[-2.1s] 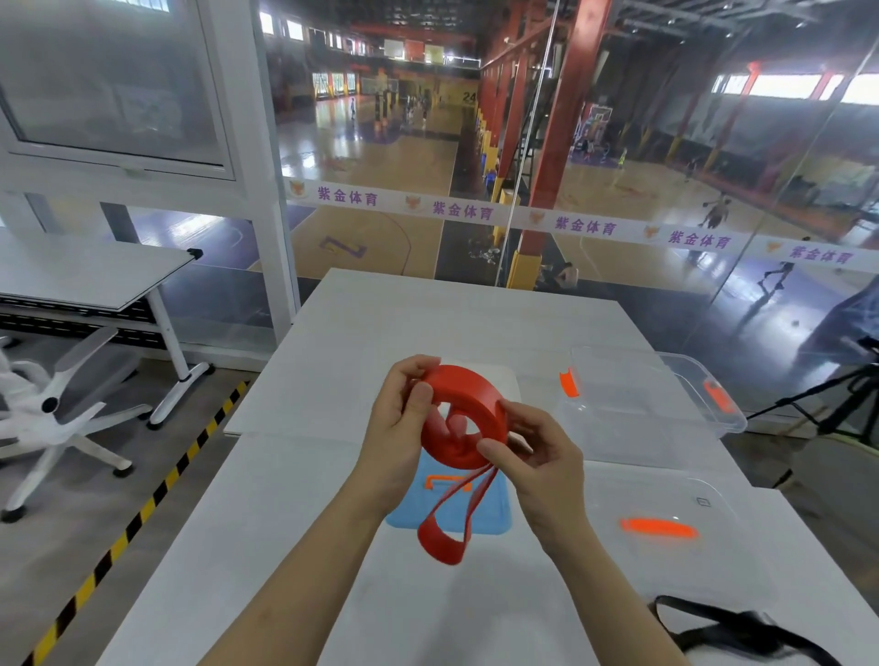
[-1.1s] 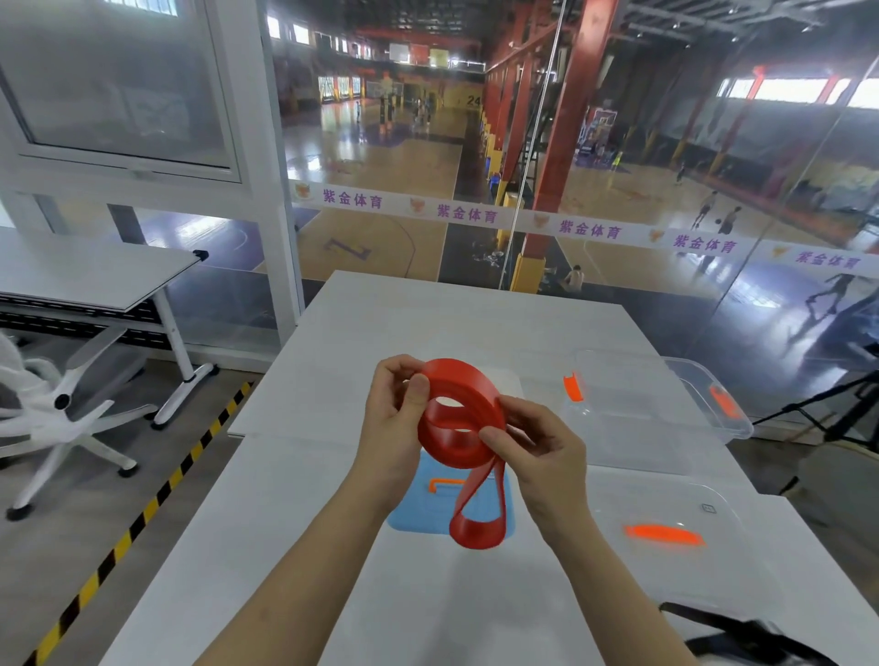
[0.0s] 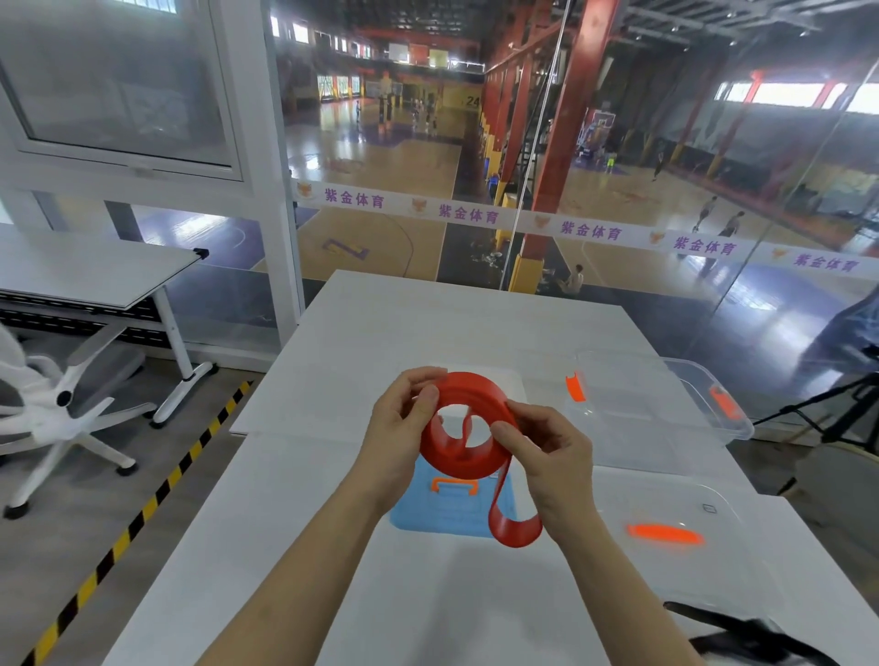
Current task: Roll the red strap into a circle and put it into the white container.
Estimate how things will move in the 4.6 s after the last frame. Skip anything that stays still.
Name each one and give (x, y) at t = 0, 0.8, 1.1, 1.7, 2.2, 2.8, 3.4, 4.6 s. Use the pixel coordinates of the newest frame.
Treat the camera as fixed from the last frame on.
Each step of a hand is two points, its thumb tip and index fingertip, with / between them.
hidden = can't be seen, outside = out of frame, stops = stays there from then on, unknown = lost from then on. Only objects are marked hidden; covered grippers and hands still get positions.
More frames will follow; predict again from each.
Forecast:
red strap: (467, 433) (460, 421) (471, 420) (487, 456) (524, 470) (533, 431) (493, 407) (454, 410)
left hand: (431, 384)/(444, 371) (410, 377)/(423, 371) (431, 383)/(439, 376) (477, 409)/(490, 390) (521, 424)/(537, 398) (516, 384)/(528, 368) (480, 369)/(486, 362) (426, 381)/(416, 371)
right hand: (497, 426)/(507, 406) (496, 436)/(507, 410) (510, 421)/(520, 402) (517, 436)/(527, 417) (554, 435)/(563, 422) (576, 417)/(582, 396) (534, 391)/(542, 371) (470, 390)/(468, 392)

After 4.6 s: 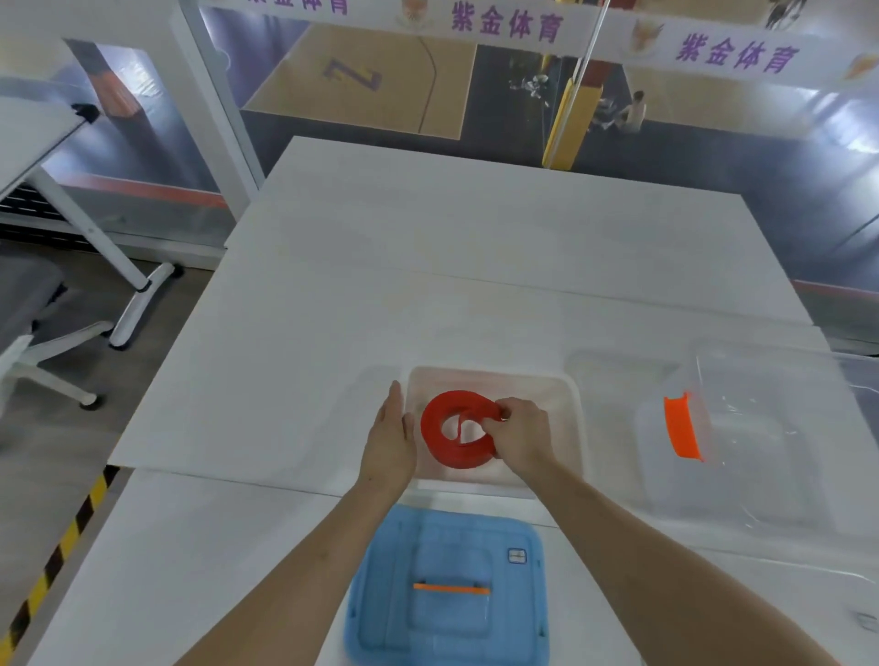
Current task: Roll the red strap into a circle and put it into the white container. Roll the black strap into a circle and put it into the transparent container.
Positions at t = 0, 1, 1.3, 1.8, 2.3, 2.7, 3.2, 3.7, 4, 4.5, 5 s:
left hand: (405, 413)/(390, 384) (410, 404)/(399, 375) (412, 414)/(398, 382) (550, 580)/(544, 527) outside outside outside outside outside outside outside
right hand: (487, 422)/(482, 425) (464, 428)/(480, 408) (479, 420)/(488, 402) (667, 608)/(665, 571) outside outside outside outside unknown

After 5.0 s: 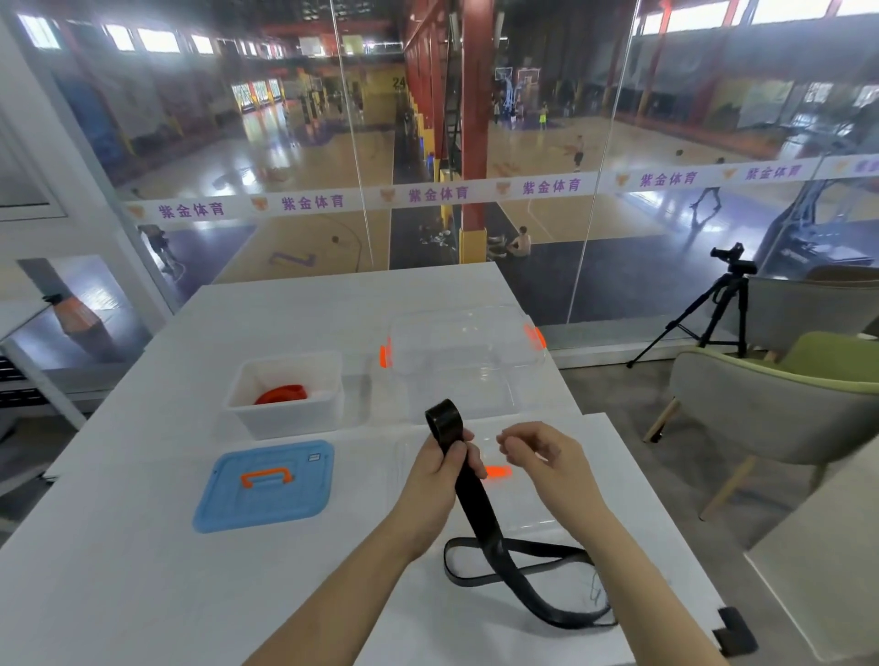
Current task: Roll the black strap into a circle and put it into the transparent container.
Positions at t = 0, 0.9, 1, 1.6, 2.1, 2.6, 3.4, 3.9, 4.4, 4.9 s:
black strap: (500, 542) (555, 509) (555, 510) (564, 510) (567, 502) (560, 503) (531, 471) (534, 465) (522, 470) (533, 485)
left hand: (454, 446)/(470, 442) (455, 432)/(449, 420) (454, 441)/(452, 431) (486, 464)/(489, 438) (502, 432)/(507, 425) (498, 431)/(512, 429) (460, 371)/(485, 368) (443, 370)/(468, 363) (436, 375)/(462, 368) (505, 439)/(498, 420)
right hand: (511, 443)/(502, 440) (523, 446)/(532, 441) (521, 447)/(532, 439) (524, 446)/(530, 435) (529, 434)/(536, 422) (520, 447)/(527, 428) (521, 448)/(532, 438) (514, 432)/(523, 414) (505, 438)/(512, 420) (519, 433)/(514, 416)

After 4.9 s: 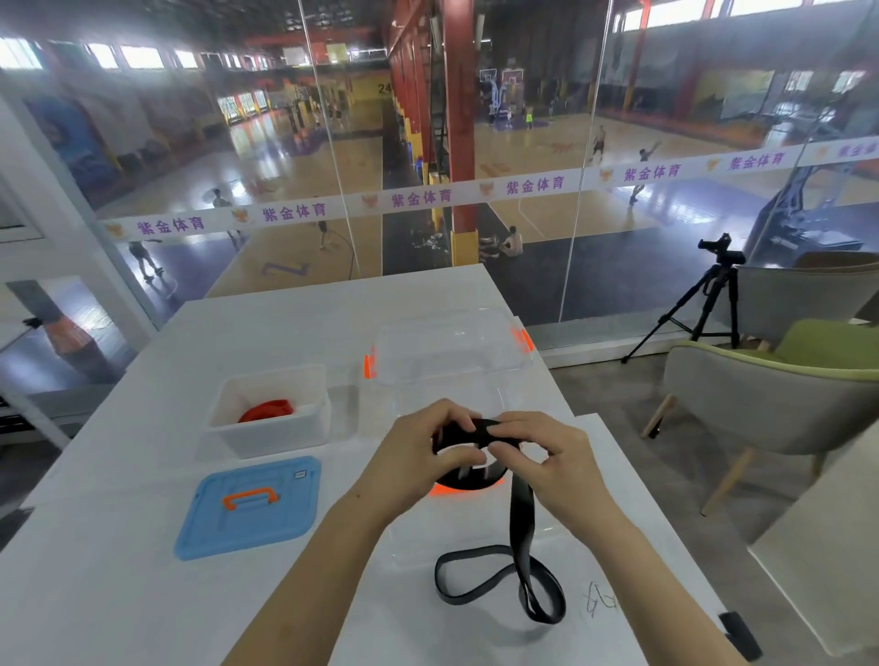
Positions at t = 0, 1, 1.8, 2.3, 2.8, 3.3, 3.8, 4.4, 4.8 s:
black strap: (508, 505) (508, 494) (511, 489) (509, 469) (509, 432) (514, 483) (514, 474) (516, 460) (516, 475)
left hand: (481, 455)/(472, 436) (472, 424)/(468, 413) (483, 446)/(487, 408) (475, 413)/(477, 388) (455, 390)/(470, 367) (480, 433)/(488, 402) (479, 421)/(478, 399) (467, 406)/(471, 385) (493, 433)/(493, 397)
right hand: (497, 447)/(490, 430) (511, 447)/(514, 427) (512, 448)/(516, 434) (524, 454)/(532, 432) (531, 396)/(551, 374) (513, 432)/(520, 411) (526, 447)/(520, 412) (532, 445)/(540, 410) (531, 440)/(539, 420)

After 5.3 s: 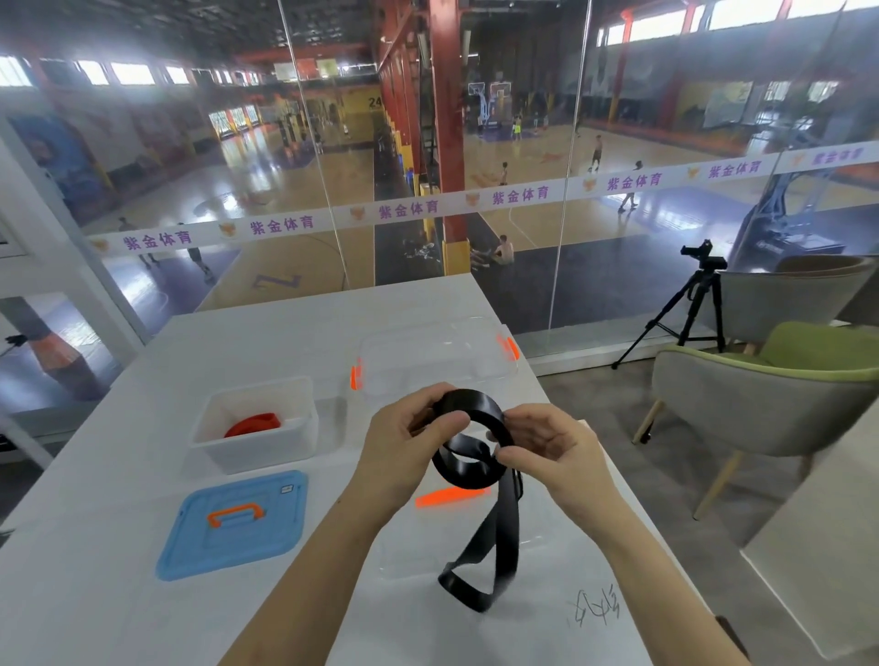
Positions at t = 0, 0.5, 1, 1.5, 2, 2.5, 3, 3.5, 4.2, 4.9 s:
black strap: (481, 467) (489, 454) (497, 474) (487, 463) (497, 470) (491, 483) (480, 457) (477, 465) (483, 438) (492, 467)
left hand: (458, 416)/(470, 401) (446, 407)/(456, 380) (484, 433)/(498, 421) (464, 417)/(474, 402) (471, 444)/(476, 404) (480, 451)/(492, 436) (445, 425)/(450, 405) (450, 443)/(453, 398) (454, 424)/(460, 403) (472, 444)/(484, 431)
right hand: (500, 455)/(507, 419) (512, 426)/(519, 406) (509, 449)/(516, 431) (510, 446)/(517, 419) (512, 446)/(527, 423) (502, 461)/(506, 438) (501, 460)/(494, 426) (491, 452)/(485, 432) (513, 438)/(513, 405) (506, 457)/(499, 422)

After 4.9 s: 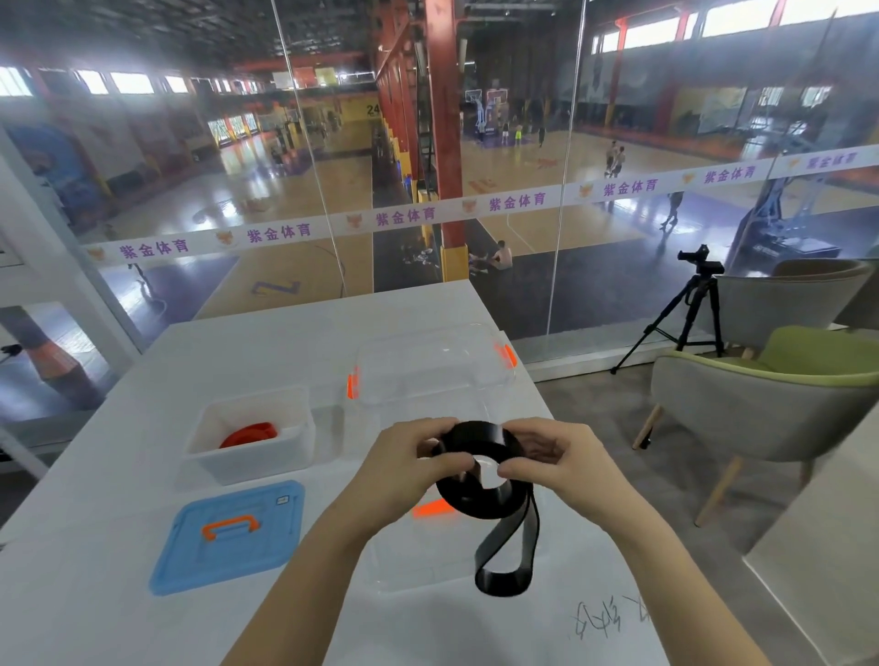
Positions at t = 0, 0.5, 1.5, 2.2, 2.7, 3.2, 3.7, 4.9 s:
black strap: (488, 481) (487, 471) (485, 492) (475, 450) (456, 494) (394, 441) (364, 432) (400, 357)
left hand: (467, 457)/(480, 443) (465, 467)/(464, 445) (454, 493)/(460, 467) (441, 446)/(451, 425) (446, 478)/(451, 456) (358, 421)/(371, 408) (325, 414)/(339, 405) (378, 355)/(385, 367)
right hand: (502, 470)/(494, 434) (509, 465)/(504, 439) (501, 479)/(495, 459) (506, 458)/(508, 419) (468, 476)/(480, 460) (445, 430)/(439, 405) (395, 438)/(404, 409) (413, 351)/(413, 346)

